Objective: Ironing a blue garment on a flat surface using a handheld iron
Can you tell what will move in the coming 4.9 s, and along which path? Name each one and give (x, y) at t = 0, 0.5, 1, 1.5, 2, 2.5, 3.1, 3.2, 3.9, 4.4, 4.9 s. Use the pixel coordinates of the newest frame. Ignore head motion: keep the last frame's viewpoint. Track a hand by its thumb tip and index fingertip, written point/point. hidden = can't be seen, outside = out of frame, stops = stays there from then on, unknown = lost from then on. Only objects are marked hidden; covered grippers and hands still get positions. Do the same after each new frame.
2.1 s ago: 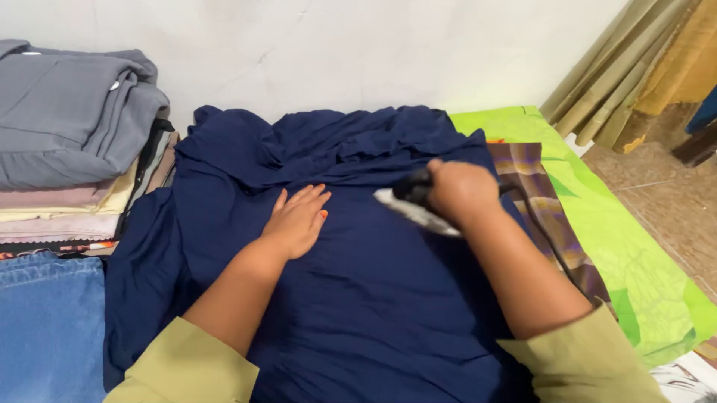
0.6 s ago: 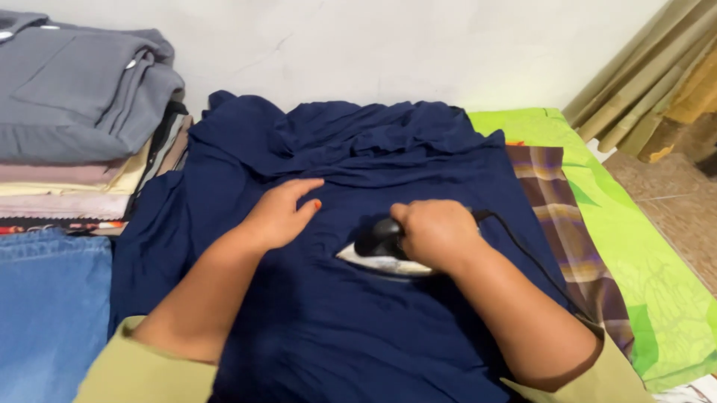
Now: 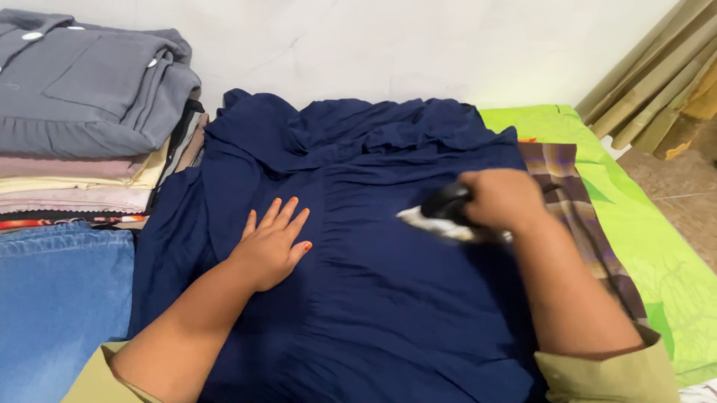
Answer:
black handheld iron: (454, 215) (446, 202) (467, 213) (447, 206) (449, 211) (447, 202) (410, 229) (402, 229) (471, 204) (432, 244) (487, 199)
right hand: (469, 205)/(466, 190) (460, 181)/(465, 176) (483, 201)/(476, 187) (468, 192)/(458, 183) (471, 196)/(463, 187) (467, 188)/(461, 178) (425, 216)/(425, 204) (421, 215)/(421, 203) (490, 190)/(488, 182) (461, 233)/(452, 222) (496, 188)/(498, 167)

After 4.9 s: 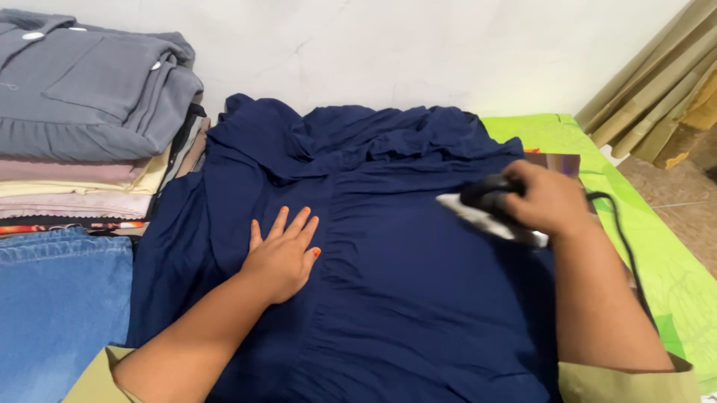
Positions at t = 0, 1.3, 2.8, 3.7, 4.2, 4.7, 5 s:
black handheld iron: (493, 209) (404, 222) (540, 203) (558, 222) (555, 221) (516, 233) (437, 224)
right hand: (503, 198)/(504, 176) (418, 212)/(399, 186) (560, 189)/(572, 180) (574, 199)/(589, 198) (569, 195)/(589, 196) (534, 222)/(523, 200) (459, 206)/(452, 194)

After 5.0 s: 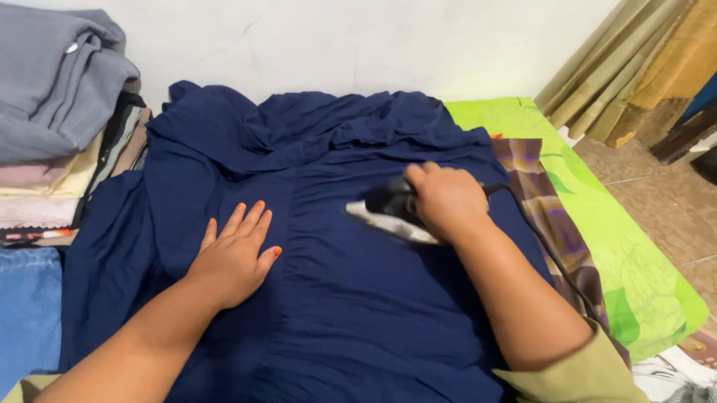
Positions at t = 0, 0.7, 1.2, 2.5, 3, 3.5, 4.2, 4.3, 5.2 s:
black handheld iron: (401, 212) (357, 207) (392, 207) (497, 201) (420, 235) (498, 201) (453, 191) (473, 187) (443, 213)
left hand: (275, 248)/(267, 217) (276, 246)/(266, 216) (275, 247)/(266, 215) (277, 248)/(269, 216) (342, 226)/(336, 185) (369, 235)/(354, 200) (322, 201)/(318, 179) (322, 200)/(318, 179) (306, 197)/(311, 179)
right hand: (422, 193)/(415, 181) (374, 188)/(370, 177) (414, 188)/(409, 181) (512, 191)/(518, 170) (447, 222)/(437, 205) (517, 188)/(515, 173) (475, 171)/(475, 167) (495, 168)/(495, 163) (462, 200)/(459, 191)

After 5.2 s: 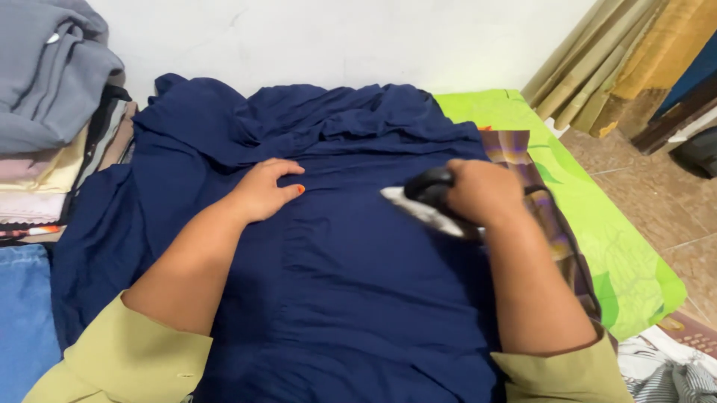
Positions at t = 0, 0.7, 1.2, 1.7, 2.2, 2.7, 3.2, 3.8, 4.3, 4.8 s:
black handheld iron: (435, 201) (379, 240) (493, 179) (433, 218) (425, 200) (391, 213) (427, 198) (380, 207) (460, 176) (349, 193)
left hand: (298, 189)/(303, 171) (282, 177)/(281, 176) (281, 178)/(279, 178) (282, 179)/(280, 179) (285, 179)/(283, 177) (285, 179)/(283, 178) (284, 180)/(282, 177) (285, 181)/(282, 179) (285, 181)/(282, 179) (279, 179)/(279, 170)
right hand: (453, 189)/(450, 180) (404, 227)/(394, 210) (502, 168)/(517, 161) (452, 208)/(441, 191) (442, 190)/(441, 178) (409, 201)/(409, 185) (441, 183)/(448, 178) (399, 185)/(399, 177) (481, 154)/(480, 152) (358, 177)/(357, 164)

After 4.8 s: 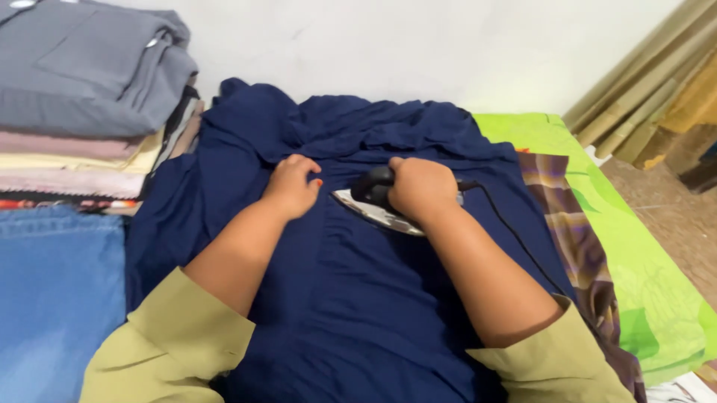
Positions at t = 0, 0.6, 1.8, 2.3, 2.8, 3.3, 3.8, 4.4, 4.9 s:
black handheld iron: (383, 199) (395, 208) (464, 231) (460, 204) (489, 202) (478, 255) (578, 210) (594, 181) (599, 186)
left hand: (318, 181)/(318, 172) (259, 238)/(254, 208) (237, 238)/(231, 209) (235, 239)/(230, 210) (235, 240)/(231, 211) (236, 243)/(231, 208) (234, 240)/(230, 208) (248, 240)/(246, 211) (274, 259)/(272, 223)
right hand: (394, 184)/(394, 173) (408, 192)/(406, 179) (482, 221)/(486, 209) (477, 190)/(480, 182) (505, 190)/(509, 181) (506, 246)/(507, 240) (598, 197)/(596, 181) (600, 209)/(611, 202) (650, 232)/(700, 215)

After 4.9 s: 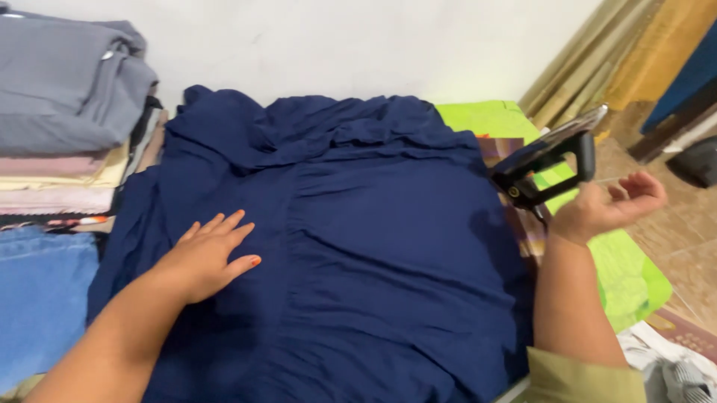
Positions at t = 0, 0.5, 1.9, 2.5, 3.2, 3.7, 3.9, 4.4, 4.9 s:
navy blue garment: (317, 247) (317, 247) (336, 250) (327, 257) (332, 274) (333, 275) (339, 266) (327, 230) (345, 239)
left hand: (257, 259)/(252, 224) (240, 309)/(233, 249) (257, 206)/(214, 199) (250, 239)/(241, 223) (104, 318)/(77, 274) (232, 201)/(221, 209) (271, 183)/(223, 160) (195, 121)/(185, 121) (231, 136)/(231, 136)
right hand: (595, 199)/(633, 179) (470, 220)/(496, 196) (453, 234)/(465, 223) (437, 235)/(442, 225) (563, 333)/(548, 291) (490, 212)/(486, 210) (435, 158)/(437, 153) (441, 107)/(447, 102) (436, 158)/(435, 150)

